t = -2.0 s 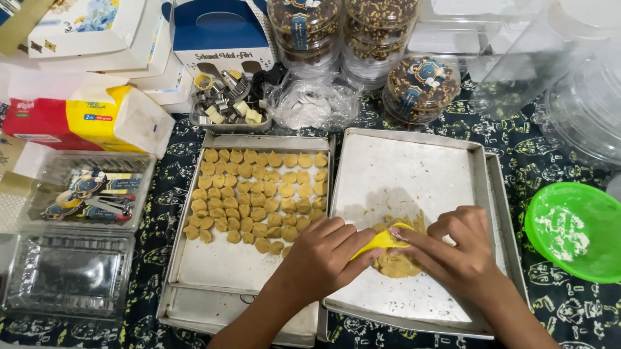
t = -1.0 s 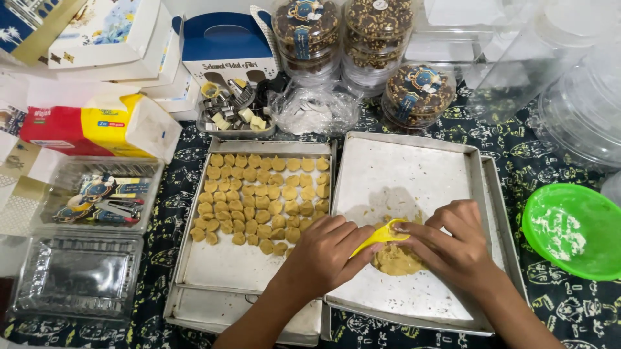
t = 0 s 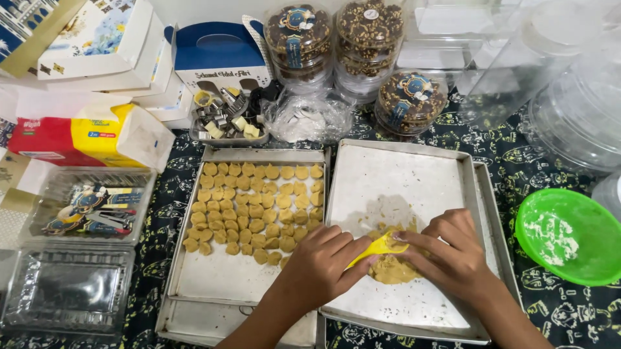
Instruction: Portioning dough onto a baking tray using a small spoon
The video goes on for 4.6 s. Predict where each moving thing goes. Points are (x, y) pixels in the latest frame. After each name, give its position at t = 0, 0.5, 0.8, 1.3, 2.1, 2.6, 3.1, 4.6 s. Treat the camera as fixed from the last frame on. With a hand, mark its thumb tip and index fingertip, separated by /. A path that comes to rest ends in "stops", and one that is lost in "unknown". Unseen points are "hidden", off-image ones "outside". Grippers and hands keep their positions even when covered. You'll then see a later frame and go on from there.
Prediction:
small yellow plastic spoon: (379, 247) (380, 246) (386, 242) (399, 240) (401, 252) (398, 248) (396, 247) (389, 239)
small round dough portion: (395, 240) (393, 239) (400, 237) (412, 234) (413, 247) (411, 242) (407, 241) (405, 240)
left hand: (374, 256)/(371, 242) (373, 256)/(374, 237) (380, 255)/(375, 239) (398, 253)/(385, 239) (395, 261)/(383, 248) (392, 259)/(384, 242) (386, 258)/(387, 242) (382, 247)/(377, 242)
right hand: (396, 254)/(400, 231) (395, 254)/(396, 234) (402, 253)/(399, 232) (422, 242)/(415, 227) (425, 251)/(417, 238) (423, 250)/(413, 236) (421, 250)/(410, 236) (409, 250)/(408, 239)

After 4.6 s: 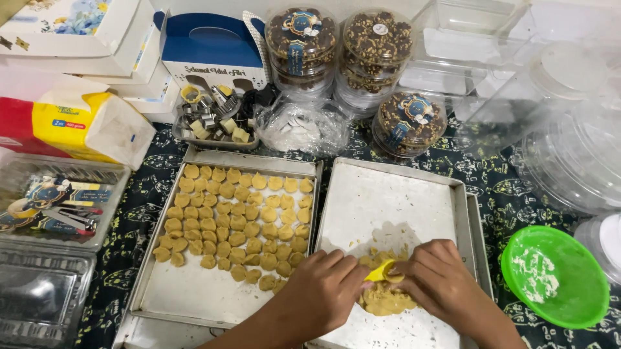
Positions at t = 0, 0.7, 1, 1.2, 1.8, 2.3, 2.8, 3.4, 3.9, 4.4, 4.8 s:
small yellow plastic spoon: (378, 272) (386, 274) (388, 281) (385, 282) hidden hidden (371, 278) (375, 262) stops
small round dough portion: (393, 272) (402, 231) (319, 229) (227, 246) (202, 254) (186, 259) stops
left hand: (370, 281)/(365, 274) (373, 288)/(371, 276) (369, 292)/(376, 272) (369, 293)/(372, 275) (361, 292)/(361, 285) (362, 292)/(367, 284) (366, 285)/(362, 267) (365, 278)/(360, 266) stops
right hand: (397, 284)/(397, 272) (421, 243)/(399, 237) (333, 236)/(315, 236) (236, 253)/(227, 249) (186, 257)/(188, 259) (191, 251)/(182, 255) (206, 251)/(205, 240) (417, 226)/(412, 204) (430, 231)/(421, 223) (419, 238)/(413, 212) (416, 240)/(414, 233)

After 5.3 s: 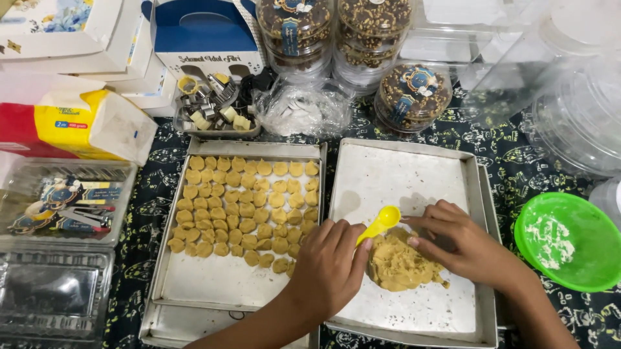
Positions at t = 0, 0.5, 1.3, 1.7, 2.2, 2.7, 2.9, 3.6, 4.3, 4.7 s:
right hand: (412, 244)/(398, 224) (403, 248)/(389, 225) (417, 247)/(403, 229) (425, 242)/(410, 233) (432, 240)/(414, 231) (444, 235)/(418, 228) (445, 225)/(416, 212) (450, 231)/(423, 224) (439, 239)/(428, 236) (469, 241)/(421, 224)

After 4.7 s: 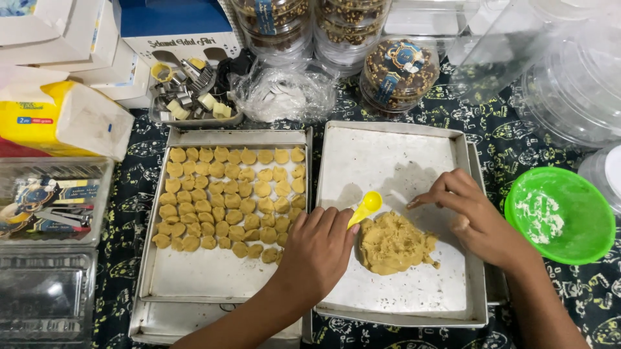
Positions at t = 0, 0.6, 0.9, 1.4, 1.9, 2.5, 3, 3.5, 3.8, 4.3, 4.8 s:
small yellow plastic spoon: (367, 207) (375, 212) (375, 212) (374, 212) (375, 213) (378, 217) (378, 217) (376, 211) stops
left hand: (355, 227)/(351, 220) (364, 233)/(358, 220) stops
right hand: (459, 222)/(411, 207) (434, 240)/(394, 206) (434, 232)/(400, 202) (410, 238)/(404, 221) (417, 220)/(413, 205) (402, 225)/(399, 211) (406, 223)/(395, 211) (413, 219)/(402, 198) (407, 234)/(395, 210) (407, 231)/(402, 221) (410, 227)/(400, 207)

